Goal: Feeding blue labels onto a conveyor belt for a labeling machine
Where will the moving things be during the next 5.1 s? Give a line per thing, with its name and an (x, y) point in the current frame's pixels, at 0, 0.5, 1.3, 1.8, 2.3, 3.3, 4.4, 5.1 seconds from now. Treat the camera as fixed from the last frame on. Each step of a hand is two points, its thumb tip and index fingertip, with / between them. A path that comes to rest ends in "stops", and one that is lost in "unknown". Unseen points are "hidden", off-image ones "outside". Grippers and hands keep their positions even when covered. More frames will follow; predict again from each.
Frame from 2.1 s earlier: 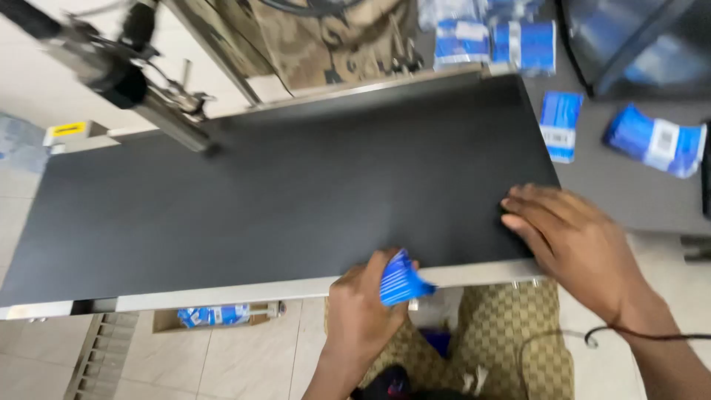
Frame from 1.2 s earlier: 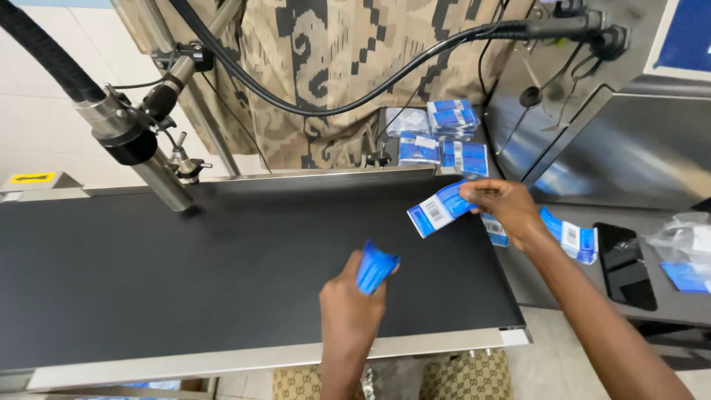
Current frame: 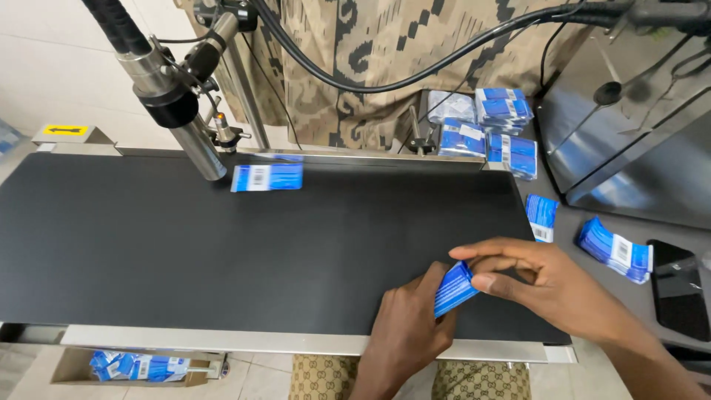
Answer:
stack of blue labels: (454, 290) (433, 276) (419, 287) (443, 308) (432, 290) (445, 290) (434, 292) (451, 295)
blue barcode label: hidden (482, 228) (458, 177) (371, 166) (371, 166) hidden hidden hidden
blue barcode label: hidden hidden hidden hidden (486, 230) (341, 175) (341, 175) hidden
blue barcode label: hidden hidden hidden hidden hidden hidden (461, 178) (175, 161)
left hand: (449, 304)/(448, 279) (426, 296)/(426, 272) (425, 294)/(430, 266) (440, 327)/(439, 289) (420, 312)/(424, 281) (437, 311)/(429, 291) (425, 312)/(427, 275) (434, 322)/(435, 290)
right hand: (475, 279)/(451, 256) (518, 209)/(514, 200) (484, 197)/(490, 173) (492, 287)/(460, 258) (521, 212)/(514, 202) (457, 277)/(443, 260) (498, 188)/(497, 187) (468, 282)/(461, 260)

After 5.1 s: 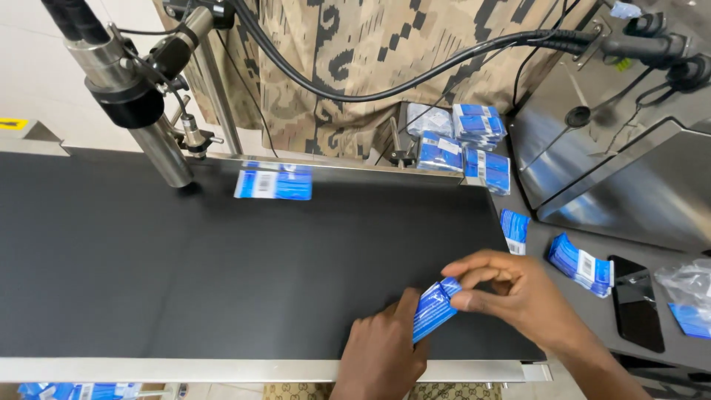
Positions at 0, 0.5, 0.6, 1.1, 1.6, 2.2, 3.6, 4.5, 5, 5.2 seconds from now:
stack of blue labels: (433, 310) (409, 307) (411, 308) (415, 309) (426, 316) (415, 303) (413, 306) (410, 309) (419, 315) (406, 306)
blue barcode label: (449, 289) (461, 211) (458, 198) (386, 188) (386, 188) (386, 188) hidden hidden hidden hidden
blue barcode label: hidden hidden hidden hidden (451, 285) (461, 203) (215, 180) (215, 180) hidden hidden
blue barcode label: hidden hidden hidden hidden hidden hidden (457, 264) (379, 188) stops
blue barcode label: hidden hidden hidden hidden hidden hidden hidden hidden (441, 280) (454, 240)
left hand: (416, 339)/(416, 305) (398, 330)/(396, 300) (400, 334)/(399, 300) (402, 332)/(403, 297) (408, 340)/(411, 316) (399, 331)/(401, 302) (400, 326)/(401, 304) (400, 327)/(403, 294) (404, 332)/(406, 303) (397, 327)/(398, 292)
right hand: (452, 298)/(444, 275) (488, 201)/(487, 191) (484, 194)/(484, 187) (467, 231)/(456, 228) (463, 296)/(462, 278) (487, 196)/(490, 190) (478, 251)/(473, 238) (455, 246)/(441, 240) (465, 279)/(459, 268) (485, 219)/(481, 213)

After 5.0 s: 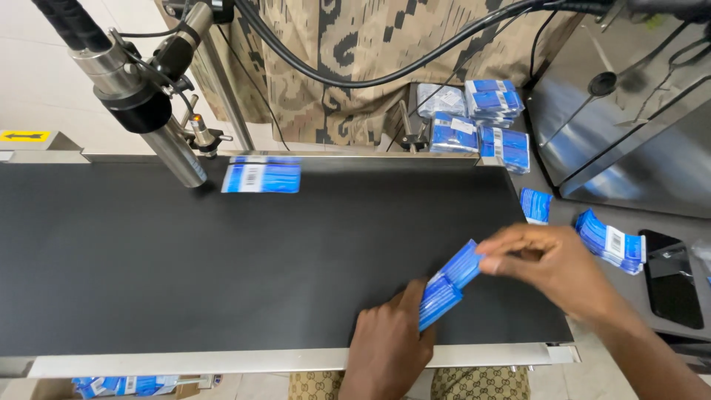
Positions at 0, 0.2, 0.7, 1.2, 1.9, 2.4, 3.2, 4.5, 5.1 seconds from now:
stack of blue labels: (439, 302) (425, 294) (422, 292) (440, 306) (428, 297) (422, 296) (436, 302) (425, 298) (434, 300)
blue barcode label: (460, 267) (472, 225) (454, 178) (331, 178) (331, 178) (331, 178) hidden hidden hidden
blue barcode label: hidden hidden hidden hidden (479, 189) (429, 176) (429, 176) hidden hidden
blue barcode label: hidden hidden hidden hidden hidden hidden (465, 267) (392, 179) (392, 179)
left hand: (424, 320)/(425, 291) (416, 315)/(416, 280) (411, 312)/(412, 275) (430, 327)/(430, 297) (416, 322)/(415, 283) (413, 315)/(414, 284) (418, 325)/(426, 294) (414, 316)/(419, 279) (419, 323)/(421, 292)
right hand: (484, 265)/(478, 254) (504, 202)/(500, 195) (493, 169)/(496, 172) (460, 291)/(440, 276) (511, 179)/(509, 170) (493, 171)/(497, 168) (488, 274)/(482, 255) (477, 205)/(470, 204) (486, 262)/(483, 250)

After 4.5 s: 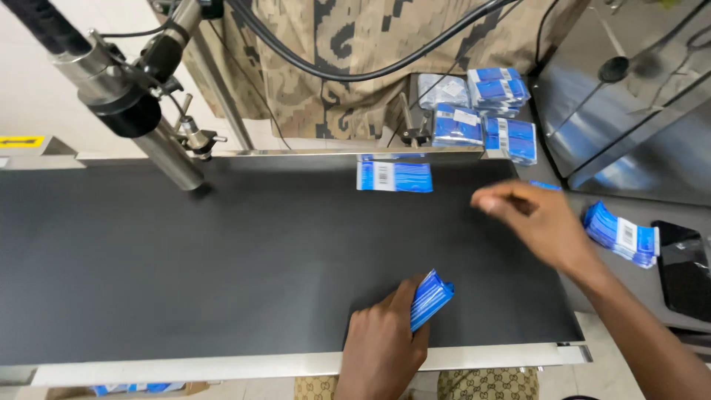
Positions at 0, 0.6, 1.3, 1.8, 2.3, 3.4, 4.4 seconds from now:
stack of blue labels: (430, 299) (440, 301) (430, 298) (435, 295) (441, 299) (442, 287) (445, 296)
blue barcode label: hidden (466, 265) (467, 180) (426, 181) (426, 181) (426, 181) hidden
blue barcode label: hidden hidden hidden hidden hidden (462, 183) (180, 198)
left hand: (419, 318)/(424, 280) (424, 325)/(427, 293) (414, 322)/(418, 283) (419, 325)/(424, 278) (434, 323)/(425, 303) (427, 310)/(428, 279) (433, 322)/(429, 291)
right hand: (483, 202)/(476, 201) (494, 261)/(490, 248) (499, 178)/(497, 171) (493, 197)/(491, 178) (473, 292)/(460, 269) (506, 187)/(506, 162) (499, 267)/(494, 243)

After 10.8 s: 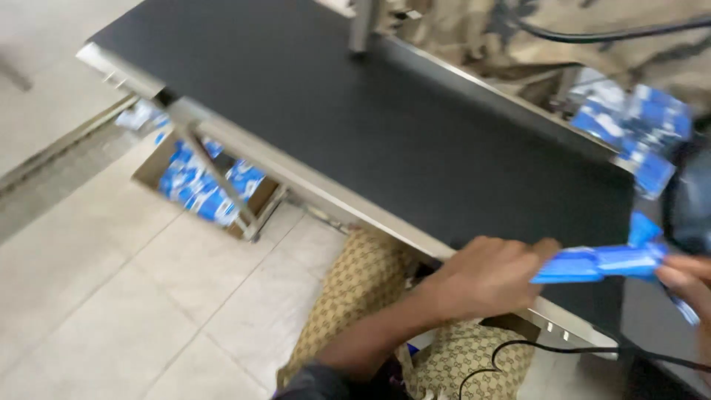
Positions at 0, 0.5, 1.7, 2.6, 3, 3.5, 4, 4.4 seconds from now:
stack of blue labels: (567, 267) (519, 251) (526, 258) (515, 243) (509, 247) (513, 246) (529, 262) (508, 248)
blue barcode label: (630, 261) (708, 199) outside outside outside hidden hidden hidden
blue barcode label: hidden hidden hidden (605, 188) (593, 167) (496, 108) stops
blue barcode label: hidden hidden hidden hidden hidden hidden (558, 251) (591, 206)
left hand: (530, 282)/(542, 264) (502, 262)/(521, 238) (508, 271)/(514, 251) (493, 257)/(513, 226) (494, 257)/(511, 227) (494, 258)/(513, 227) (509, 274)/(522, 247) (494, 262)/(511, 228)
right hand: (660, 266)/(670, 256) (665, 212)/(664, 202) (552, 268)/(538, 247) (641, 200)/(645, 193) (618, 191)/(621, 182) (555, 245)/(537, 223) (579, 268)/(569, 260) (643, 209)/(637, 199)

